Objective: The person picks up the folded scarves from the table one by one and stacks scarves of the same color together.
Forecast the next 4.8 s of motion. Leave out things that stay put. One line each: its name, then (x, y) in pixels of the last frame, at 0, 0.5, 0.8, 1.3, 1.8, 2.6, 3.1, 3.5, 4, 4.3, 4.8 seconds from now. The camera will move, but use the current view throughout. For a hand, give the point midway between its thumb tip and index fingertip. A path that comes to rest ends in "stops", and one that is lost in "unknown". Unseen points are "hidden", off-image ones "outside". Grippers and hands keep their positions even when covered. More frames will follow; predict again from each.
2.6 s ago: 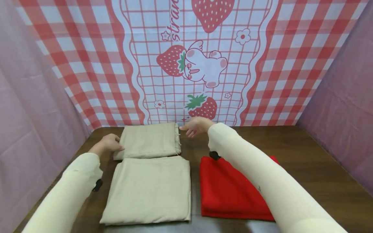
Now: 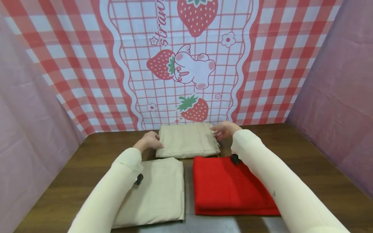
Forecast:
left hand: (166, 143) (169, 143) (167, 141) (171, 139) (173, 138) (171, 136) (171, 134) (171, 133) (169, 133) stops

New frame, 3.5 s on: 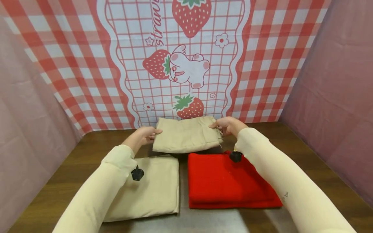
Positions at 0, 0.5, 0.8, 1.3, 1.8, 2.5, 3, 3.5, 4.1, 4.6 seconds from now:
folded beige scarf with fringe: (186, 135) (188, 135) (186, 135) (185, 137) (182, 139) (175, 143) (167, 148) (160, 153) (150, 159) (142, 165)
left hand: (167, 131) (165, 131) (163, 132) (162, 131) (159, 133) (149, 137) (141, 141) (134, 145) (124, 152) (116, 158)
right hand: (213, 128) (214, 128) (214, 128) (213, 129) (212, 131) (206, 134) (198, 138) (193, 143) (185, 149) (178, 154)

